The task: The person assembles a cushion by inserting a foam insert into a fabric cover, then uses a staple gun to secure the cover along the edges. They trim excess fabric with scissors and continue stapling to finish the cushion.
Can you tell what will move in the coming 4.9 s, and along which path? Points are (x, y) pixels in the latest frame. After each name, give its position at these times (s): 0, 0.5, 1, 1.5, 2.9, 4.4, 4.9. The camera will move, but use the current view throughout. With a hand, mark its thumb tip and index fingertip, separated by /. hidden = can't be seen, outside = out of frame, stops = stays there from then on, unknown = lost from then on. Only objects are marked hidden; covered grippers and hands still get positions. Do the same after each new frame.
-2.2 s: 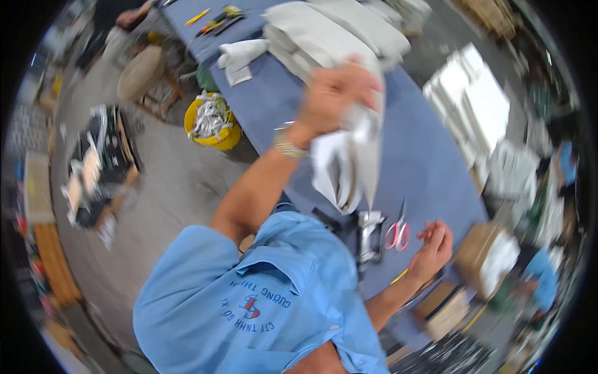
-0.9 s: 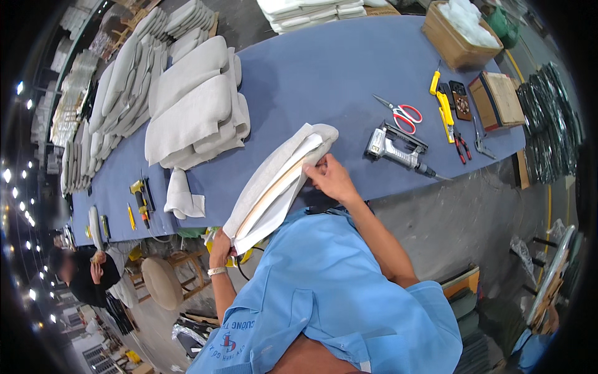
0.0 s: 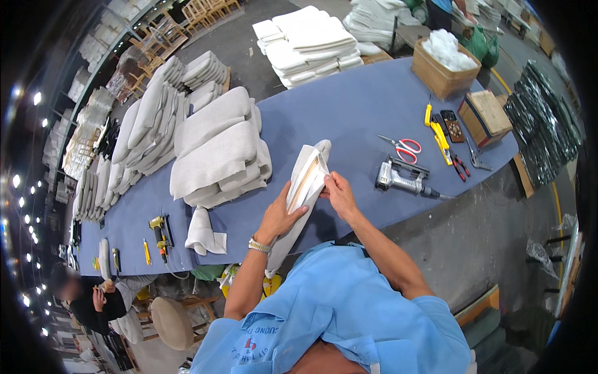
grey fabric-covered cushion: (299, 198) (316, 191) (309, 146) (322, 160) (354, 161) (365, 145) (362, 139)
left hand: (306, 208)/(286, 182) (312, 201)/(304, 170) (277, 138)/(262, 114) (294, 177)/(304, 143) (341, 189)/(350, 148) (348, 181)/(359, 140) (363, 188)/(364, 142)
right hand: (324, 175)/(325, 186) (339, 149)/(331, 153) (304, 115)/(307, 131) (294, 132)/(296, 134) (343, 139)/(341, 137) (350, 135)/(343, 127) (370, 164)/(371, 157)

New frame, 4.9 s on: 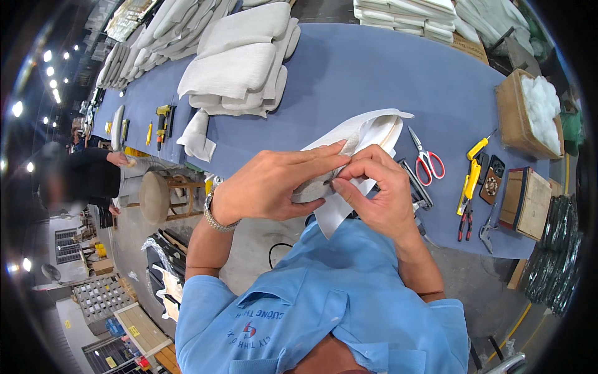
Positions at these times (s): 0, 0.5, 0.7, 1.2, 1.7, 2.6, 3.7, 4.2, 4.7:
grey fabric-covered cushion: (348, 150) (351, 155) (348, 158) (342, 153) (347, 141) (331, 156) (342, 161) stops
red and white scissors: (425, 159) (425, 159) (425, 159) (425, 159) (425, 159) (427, 146) (376, 193) (372, 196) (373, 198)
left hand: (313, 203)/(346, 157) (316, 205)/(348, 154) (315, 206)/(339, 149) (307, 200)/(326, 147) (309, 196)/(328, 147) (281, 199)/(303, 168) (296, 208)/(327, 185) (293, 204)/(322, 183) (292, 201)/(323, 179)
right hand: (336, 186)/(341, 179) (347, 186)/(352, 175) (350, 180)/(350, 164) (332, 181)/(340, 172) (327, 153)/(332, 148) (427, 171)/(429, 148) (382, 231)/(368, 187) (371, 233)/(367, 195) (367, 226)/(371, 197)

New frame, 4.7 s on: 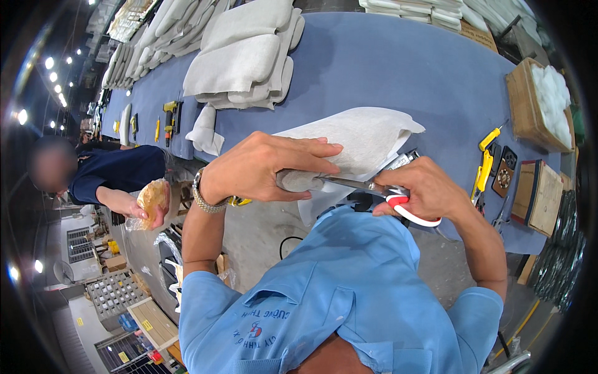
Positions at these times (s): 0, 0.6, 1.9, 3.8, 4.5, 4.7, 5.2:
grey fabric-covered cushion: (350, 150) (344, 141) (351, 140) (369, 142) (360, 146) (361, 144) (361, 159)
red and white scissors: (383, 192) (376, 153) (385, 170) (411, 181) (411, 188) (433, 155) (383, 100)
left hand: (300, 196)/(330, 173) (305, 176)/(325, 126) (305, 176)/(338, 149) (326, 180)/(362, 156) (314, 184)/(345, 148) (312, 185)/(349, 150) (318, 196)/(363, 185)
right hand: (377, 220)/(381, 190) (352, 174)/(354, 141) (375, 201)/(379, 166) (393, 210)/(405, 181) (395, 211)/(399, 179) (386, 169)/(399, 136) (348, 123)/(349, 104)

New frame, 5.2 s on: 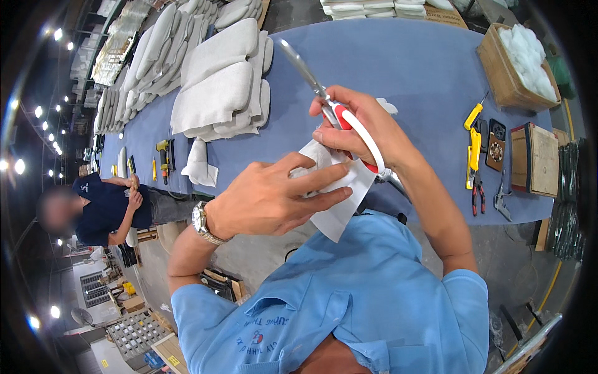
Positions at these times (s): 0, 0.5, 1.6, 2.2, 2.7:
grey fabric-covered cushion: (336, 168) (331, 164) (331, 157) stops
red and white scissors: (333, 110) (390, 184) (363, 177) (360, 178) (356, 175)
left hand: (304, 210)/(343, 192) (293, 218)/(315, 151) (298, 213)/(329, 147) (295, 212)/(315, 148) (293, 214)/(309, 147)
right hand: (317, 137)/(315, 118) (389, 217)/(378, 181) (368, 207)/(350, 171) (357, 200)/(354, 176) (357, 201)/(352, 173)

